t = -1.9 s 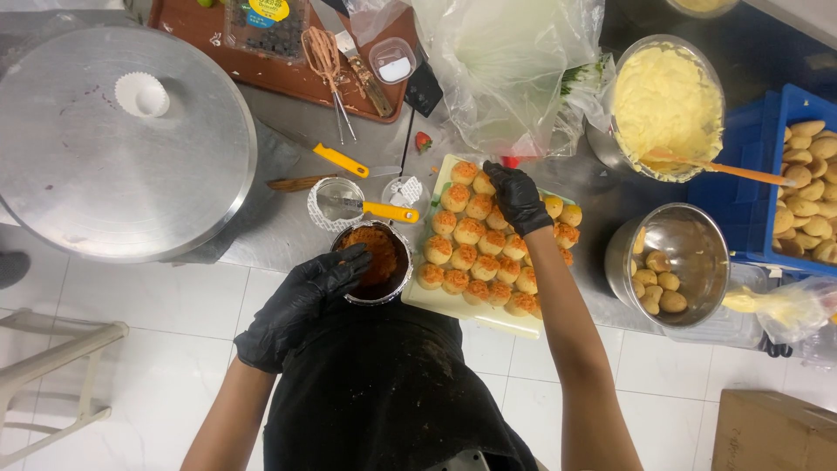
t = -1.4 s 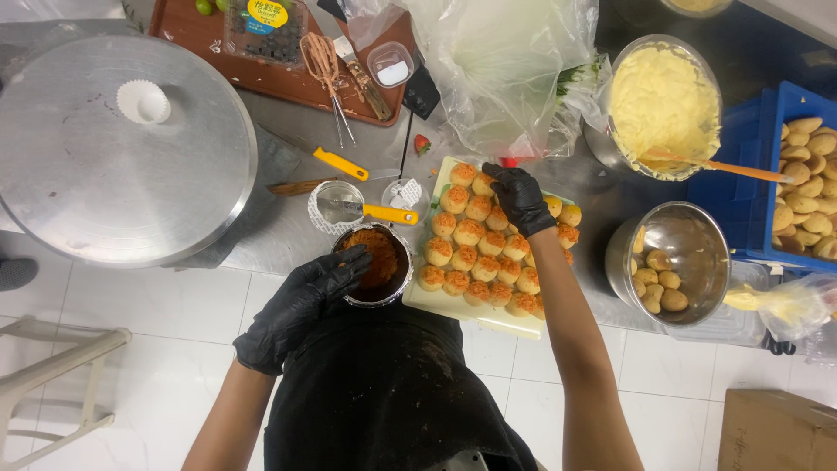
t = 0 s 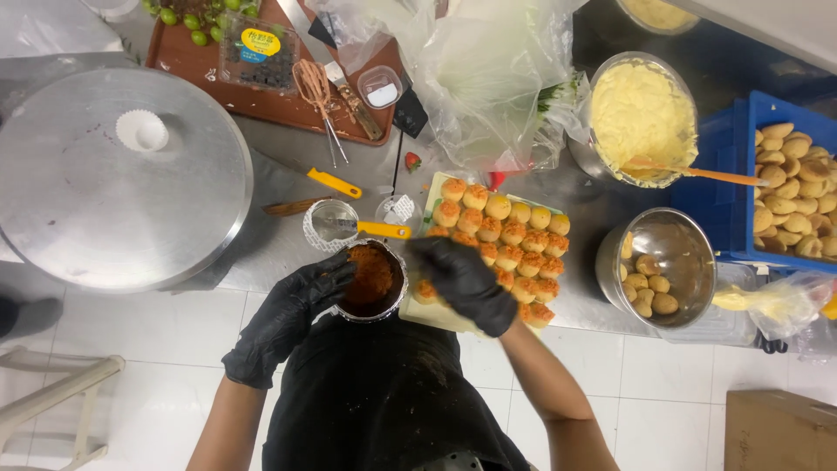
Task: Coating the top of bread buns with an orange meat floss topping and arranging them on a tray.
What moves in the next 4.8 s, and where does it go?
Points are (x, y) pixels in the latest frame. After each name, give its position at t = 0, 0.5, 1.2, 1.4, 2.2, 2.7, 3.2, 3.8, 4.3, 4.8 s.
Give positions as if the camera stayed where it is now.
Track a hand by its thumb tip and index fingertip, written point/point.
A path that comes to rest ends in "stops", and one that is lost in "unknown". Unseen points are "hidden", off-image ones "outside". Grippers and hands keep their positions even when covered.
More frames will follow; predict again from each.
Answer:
clump of orange meat floss: hidden hidden (359, 278) (357, 268) (356, 270) (339, 281) (363, 279) (358, 282) (355, 272) (347, 271)
left hand: (335, 281)/(347, 262) (319, 274)/(331, 259) (344, 280)/(348, 259) (358, 274)/(364, 263) (349, 278)/(352, 264) (327, 280)/(334, 269) (360, 288)/(363, 269) (373, 293)/(372, 272) (354, 279)/(353, 259) (358, 281)/(360, 260)
right hand: (419, 262)/(410, 247) (335, 277)/(333, 277) (368, 284)/(359, 269) (372, 279)/(359, 260) (378, 278)/(364, 253) (341, 285)/(346, 280) (388, 279)/(383, 265) (381, 276)/(383, 257) (383, 288)/(378, 267) (380, 286)/(364, 265)

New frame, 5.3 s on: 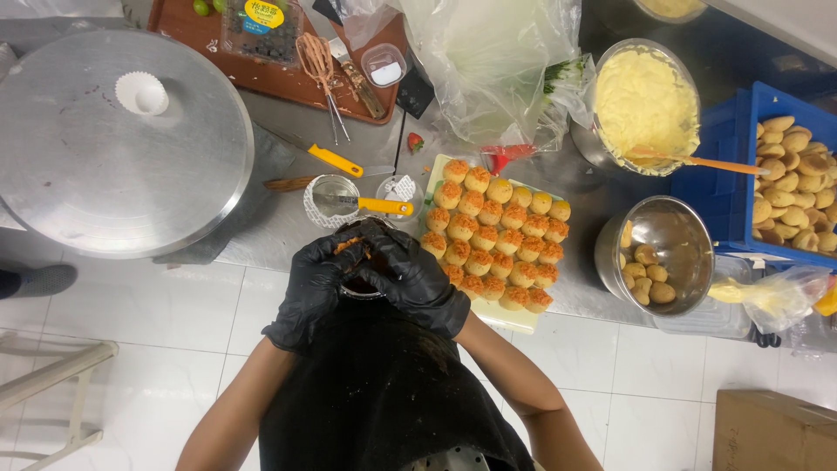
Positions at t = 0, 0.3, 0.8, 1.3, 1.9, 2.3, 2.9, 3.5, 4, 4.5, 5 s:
clump of orange meat floss: (348, 245) (352, 245) (360, 247) (364, 254) (368, 263) (386, 261) hidden hidden hidden (507, 188) (507, 188)
left hand: (357, 251)/(361, 236) (362, 258)/(367, 235) (361, 252)/(369, 227) (360, 244)/(373, 226) (366, 257)/(373, 242) (393, 272)/(400, 254) (367, 258)/(370, 234) (341, 261)/(352, 249) (365, 241)/(367, 230) (344, 242)/(352, 223) (339, 249)/(347, 227)
right hand: (365, 270)/(361, 233) (364, 259)/(349, 234) (372, 265)/(356, 227) (379, 258)/(362, 236) (384, 268)/(365, 242) (411, 271)/(402, 248) (505, 191)/(507, 169) (512, 194)/(504, 165) (523, 187)/(517, 165) (536, 186)/(540, 170) (522, 196)/(526, 170)

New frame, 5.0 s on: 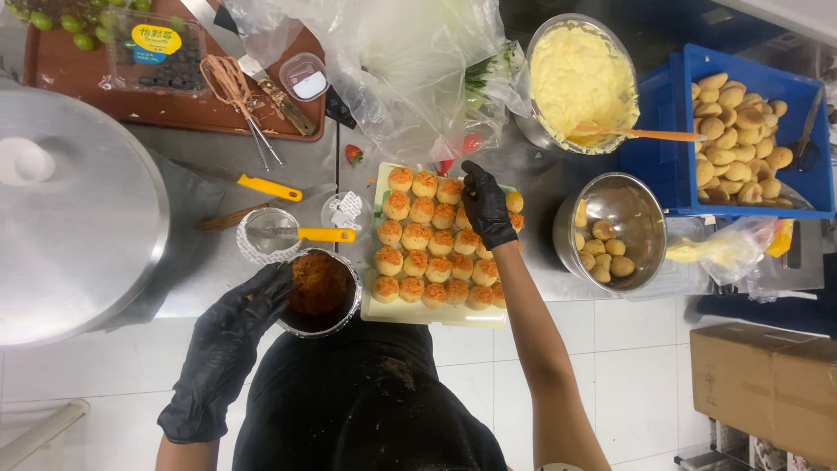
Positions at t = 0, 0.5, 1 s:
right hand: (466, 194)/(464, 168) (466, 192)/(454, 167) (287, 305)/(290, 300)

